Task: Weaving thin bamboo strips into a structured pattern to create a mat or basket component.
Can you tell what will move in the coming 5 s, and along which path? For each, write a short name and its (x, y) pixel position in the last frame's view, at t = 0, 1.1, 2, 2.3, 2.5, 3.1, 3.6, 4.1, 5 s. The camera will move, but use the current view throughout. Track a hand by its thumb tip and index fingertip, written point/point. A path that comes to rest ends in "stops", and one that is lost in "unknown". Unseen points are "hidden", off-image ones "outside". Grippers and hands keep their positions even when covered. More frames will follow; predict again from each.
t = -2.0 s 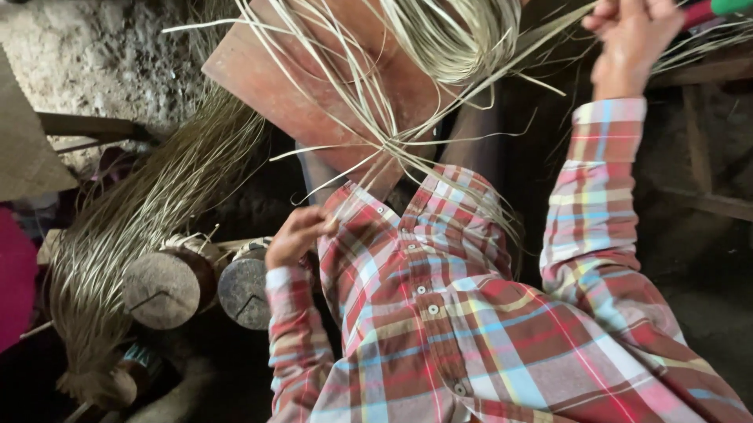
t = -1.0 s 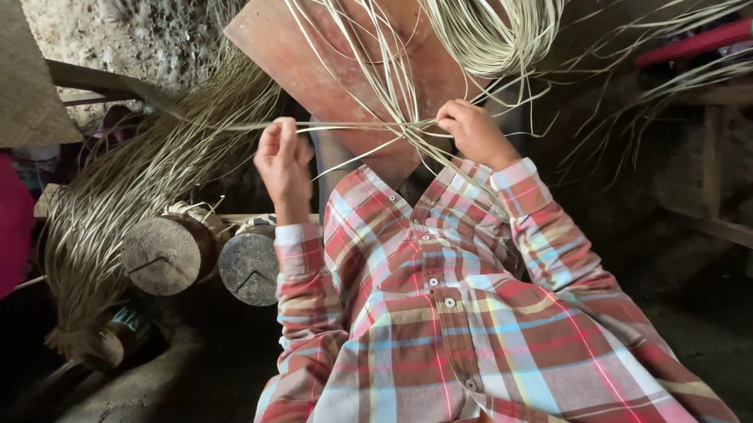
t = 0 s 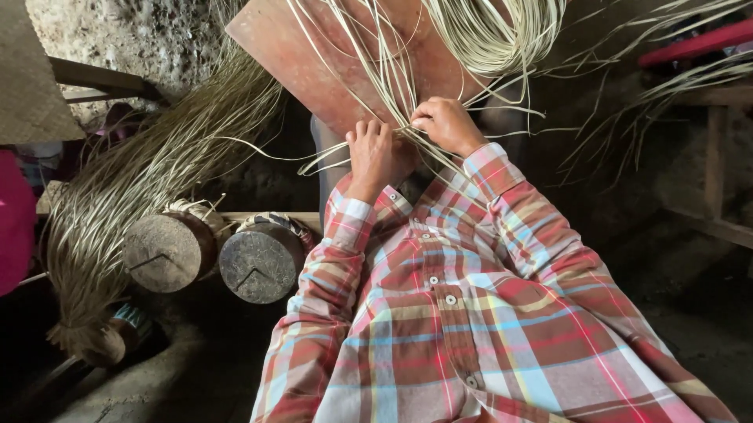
left hand: (398, 146)/(388, 136) (401, 134)/(398, 134) (399, 138)/(403, 137) (405, 136)/(405, 135) (404, 136)/(406, 135) (403, 137)/(406, 137) (405, 137)/(407, 135) stops
right hand: (411, 124)/(412, 120) (410, 125)/(414, 122) (446, 102)/(445, 103) (415, 142)/(416, 146) (415, 143)/(417, 145) (410, 126)/(408, 129) (410, 125)/(406, 117) (404, 129)/(402, 119) (417, 142)/(416, 137)

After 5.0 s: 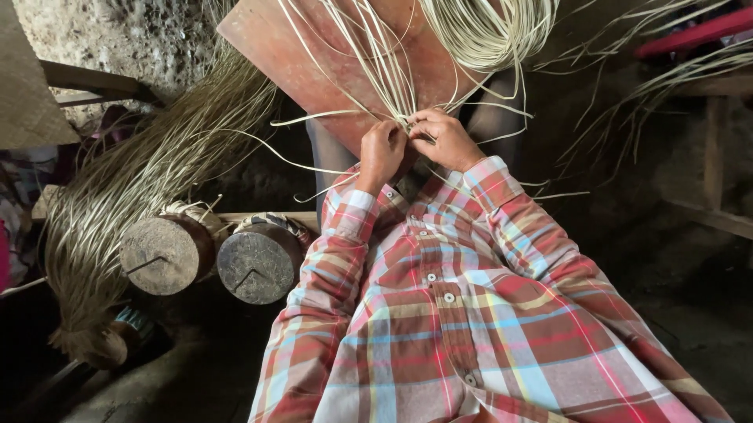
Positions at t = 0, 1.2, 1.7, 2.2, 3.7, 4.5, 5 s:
left hand: (402, 131)/(400, 130) (402, 131)/(399, 129) (403, 129)/(400, 129) (404, 127)/(399, 129) (404, 132)/(400, 129) (302, 19)/(296, 14) (398, 132)/(393, 134)
right hand: (411, 139)/(410, 135) (398, 113)/(397, 101) (404, 126)/(406, 116) (412, 128)/(418, 126) (414, 152)/(411, 133) stops

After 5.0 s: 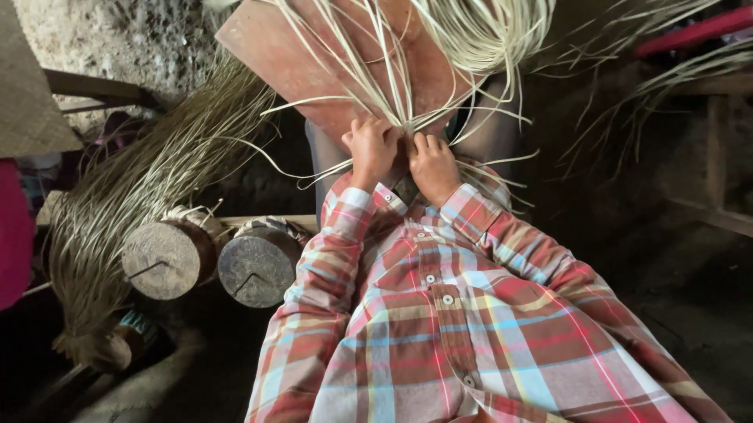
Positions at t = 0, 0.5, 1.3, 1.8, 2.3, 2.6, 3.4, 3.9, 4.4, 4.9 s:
thin pale bamboo strip: hidden hidden (517, 67) (512, 78) (518, 69) (486, 81) (533, 70) (537, 93) (541, 120) (392, 107)
left hand: (396, 133)/(391, 136) (390, 131)/(386, 135) (391, 126)/(386, 137) (388, 119)/(371, 105) (491, 102)/(536, 59) (505, 96)/(496, 110) (455, 97)/(475, 54) (457, 104)/(475, 65) (422, 130)/(427, 127) (207, 81)/(209, 76)
right hand: (414, 152)/(409, 136) (493, 179)/(507, 184) (519, 55)/(519, 59) (520, 74)/(522, 73) (513, 92)/(508, 83) (511, 103)/(500, 95) (558, 102)/(554, 100) unknown

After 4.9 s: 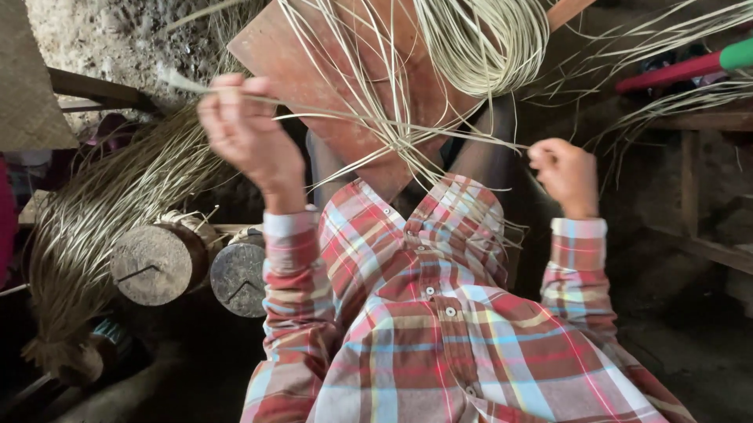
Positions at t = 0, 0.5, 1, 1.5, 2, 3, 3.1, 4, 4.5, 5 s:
thin pale bamboo strip: (400, 126) (472, 86) (373, 127) (350, 118) (357, 99) (388, 112) (385, 114) (417, 110) (442, 109) (430, 102)
left hand: (228, 91)/(230, 86) (397, 117)/(402, 118) (308, 115)/(309, 113) (239, 84)/(251, 85) (275, 78)/(261, 72) (390, 122)/(387, 112) (378, 114)/(377, 105) (267, 118)/(272, 130) (381, 156)/(385, 160) (369, 154)/(375, 159)
right hand: (536, 152)/(531, 153) (462, 148)/(459, 147) (438, 153)/(437, 156) (442, 161)/(441, 167) (430, 136)/(429, 143) (407, 119)/(408, 124) (403, 127)/(405, 132) (559, 102)/(553, 104) (495, 124)/(484, 130) (453, 136)/(445, 144)

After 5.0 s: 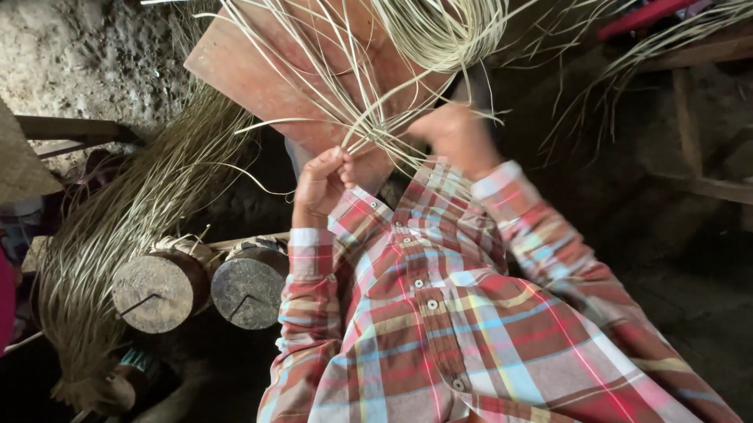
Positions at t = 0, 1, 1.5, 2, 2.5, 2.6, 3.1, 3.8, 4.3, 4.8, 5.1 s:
thin pale bamboo strip: (394, 92) (401, 79) (401, 84) (297, 187) (281, 184) (282, 183) (282, 191) (282, 186) (283, 184) (285, 196) (282, 173)
left hand: (341, 154)/(349, 158) (372, 144)/(379, 141) (333, 138)/(338, 134) (330, 147)/(332, 141) (366, 142)/(365, 142) (366, 141)/(366, 141) (369, 143)/(369, 142) (365, 142)/(369, 142) (368, 144)/(368, 142) (359, 143)/(366, 140) (374, 147)/(369, 141)
right hand: (421, 123)/(415, 132) (375, 149)/(376, 130) (380, 143)/(380, 139) (377, 127)/(377, 122) (374, 132)/(373, 125) (374, 132)/(373, 126) (384, 137)/(374, 123) (375, 99)/(371, 86) (364, 135)/(368, 130) stops

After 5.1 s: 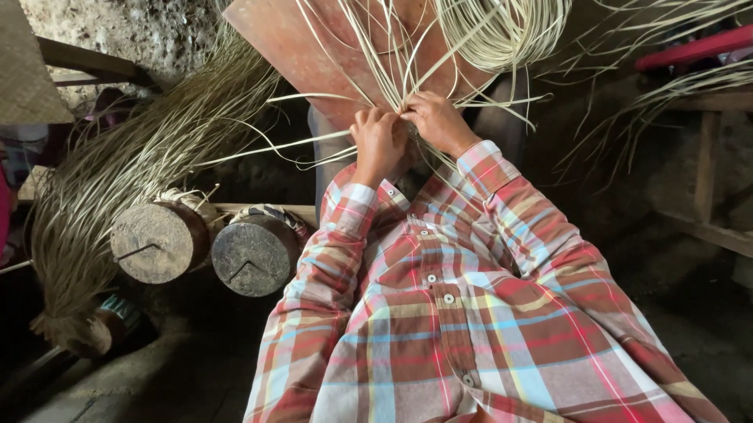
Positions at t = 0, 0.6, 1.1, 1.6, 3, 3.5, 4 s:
star-shaped woven bamboo strip piece: (401, 114) (404, 118) (398, 114) (409, 118) (410, 118) (416, 120) (407, 121)
thin pale bamboo strip: (306, 141) (305, 139) (304, 127) (308, 123) (305, 119) (306, 119) (284, 156)
left hand: (403, 131)/(399, 124) (399, 121)/(397, 122) (401, 126)/(400, 119) (405, 121)/(401, 119) (400, 117)/(398, 123) (408, 109)/(407, 102) (340, 88)/(339, 83)
right hand: (397, 116)/(403, 112) (411, 123)/(403, 124) (397, 112)/(403, 109) (413, 123)/(408, 125) (522, 146)/(542, 139) (414, 139)/(409, 128) (419, 138)/(410, 128)

